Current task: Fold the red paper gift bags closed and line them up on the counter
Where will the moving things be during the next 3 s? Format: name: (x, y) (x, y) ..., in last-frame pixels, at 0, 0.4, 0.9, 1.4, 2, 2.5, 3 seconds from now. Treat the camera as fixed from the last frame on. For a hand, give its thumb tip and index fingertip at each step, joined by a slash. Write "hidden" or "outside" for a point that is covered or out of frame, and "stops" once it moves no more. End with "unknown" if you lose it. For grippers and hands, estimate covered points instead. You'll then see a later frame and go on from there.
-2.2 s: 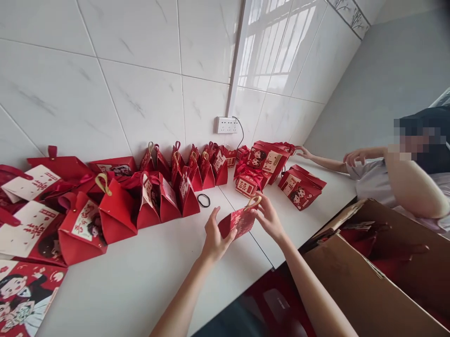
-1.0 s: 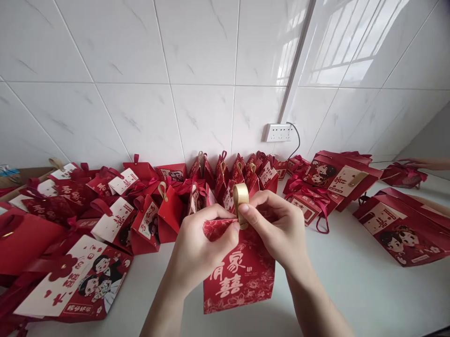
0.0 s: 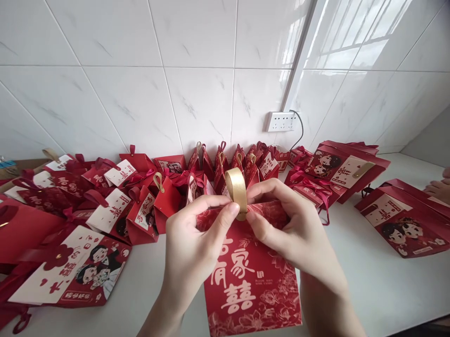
left hand: (234, 203)/(234, 204) (240, 206)/(239, 207) (235, 209)/(236, 207) (238, 211)/(238, 209) (239, 210)/(239, 207) (241, 209)/(238, 209) (243, 207)/(240, 206)

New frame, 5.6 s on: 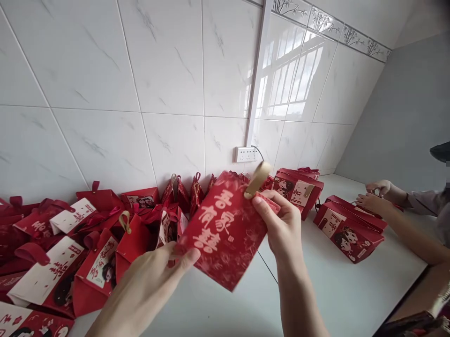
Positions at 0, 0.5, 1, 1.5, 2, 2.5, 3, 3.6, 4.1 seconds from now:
red floral gift bag with gold loop: (226, 230) (216, 292) (211, 304) (223, 321) outside hidden hidden outside outside
left hand: (194, 248)/(186, 250) (212, 238)/(202, 225) (206, 238)/(201, 242) (221, 249)/(219, 253) outside outside outside outside outside
right hand: (252, 197)/(252, 207) (218, 235)/(225, 245) (214, 238)/(223, 251) (234, 256)/(235, 252) outside unknown

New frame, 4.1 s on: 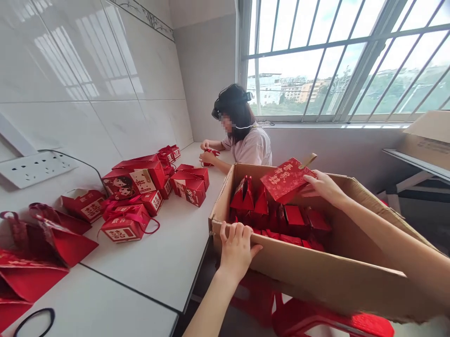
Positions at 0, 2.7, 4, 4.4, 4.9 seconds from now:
cartoon couple gift bag with red loop: (187, 188) (187, 195) outside outside outside
left hand: (257, 244)/(251, 234) (163, 315)/(175, 307) outside outside outside
right hand: (301, 178)/(297, 177) (180, 197)/(182, 189) outside outside outside

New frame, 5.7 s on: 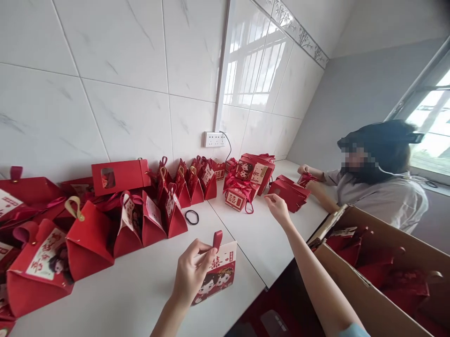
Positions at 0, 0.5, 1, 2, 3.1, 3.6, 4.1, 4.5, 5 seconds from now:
plain red gift bag: (285, 195) (282, 194) (285, 199) (245, 224) (205, 201) stops
plain red gift bag: hidden hidden hidden (290, 194) (290, 194) (286, 192) (299, 203) (281, 211) (241, 199)
right hand: (262, 194)/(262, 198) (285, 191)/(288, 188) (290, 198)/(293, 196) (251, 215)/(251, 195) (230, 218)/(234, 205) (286, 194)/(289, 189) (301, 198)/(305, 197) (292, 215)/(303, 217) (246, 210)/(248, 216)

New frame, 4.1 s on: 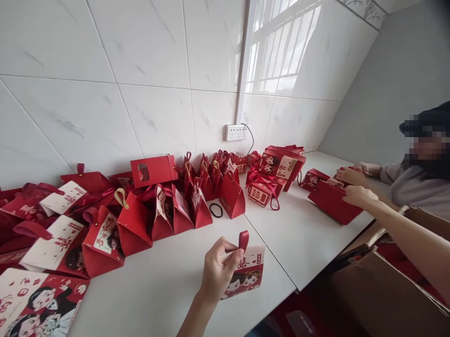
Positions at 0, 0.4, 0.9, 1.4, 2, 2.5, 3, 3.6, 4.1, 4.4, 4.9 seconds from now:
plain red gift bag: (335, 201) (313, 209) (265, 194) (247, 192) (244, 190) stops
cartoon couple gift bag with gold trim: (316, 180) (316, 180) (316, 180) (316, 180) (316, 180) (321, 181) (317, 181) (326, 192) (278, 227) (277, 223) (274, 207)
right hand: (337, 195)/(342, 195) (325, 214)/(341, 218) (270, 206)/(272, 212) (243, 206)/(246, 206) (291, 181)/(294, 182) (329, 189)/(334, 183) (323, 187)/(327, 183) (330, 176)/(331, 169) (289, 207)/(298, 192) (280, 234)/(287, 222) (273, 221)/(282, 213)

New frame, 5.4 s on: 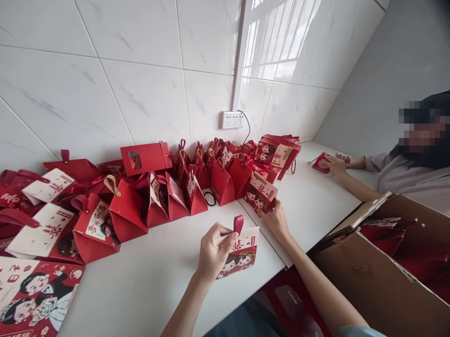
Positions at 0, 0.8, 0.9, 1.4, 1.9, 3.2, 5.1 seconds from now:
cartoon couple gift bag with red loop: (238, 253) (238, 253) (238, 254) (238, 255) (238, 255) (240, 259) (255, 247)
cartoon couple gift bag with gold trim: (260, 194) (263, 191) (262, 191) (265, 194) (255, 197) (250, 198) (282, 201)
left hand: (235, 231)/(232, 241) (234, 232)/(232, 241) (235, 232)/(232, 241) (234, 232)/(233, 240) (235, 232)/(232, 242) (240, 238)/(237, 245) (250, 230)/(241, 238)
right hand: (260, 209)/(271, 201) (260, 207)/(272, 201) (260, 206)/(271, 200) (262, 209)/(274, 204) (251, 213)/(262, 208) (234, 203)/(235, 198) (284, 257)/(273, 256)

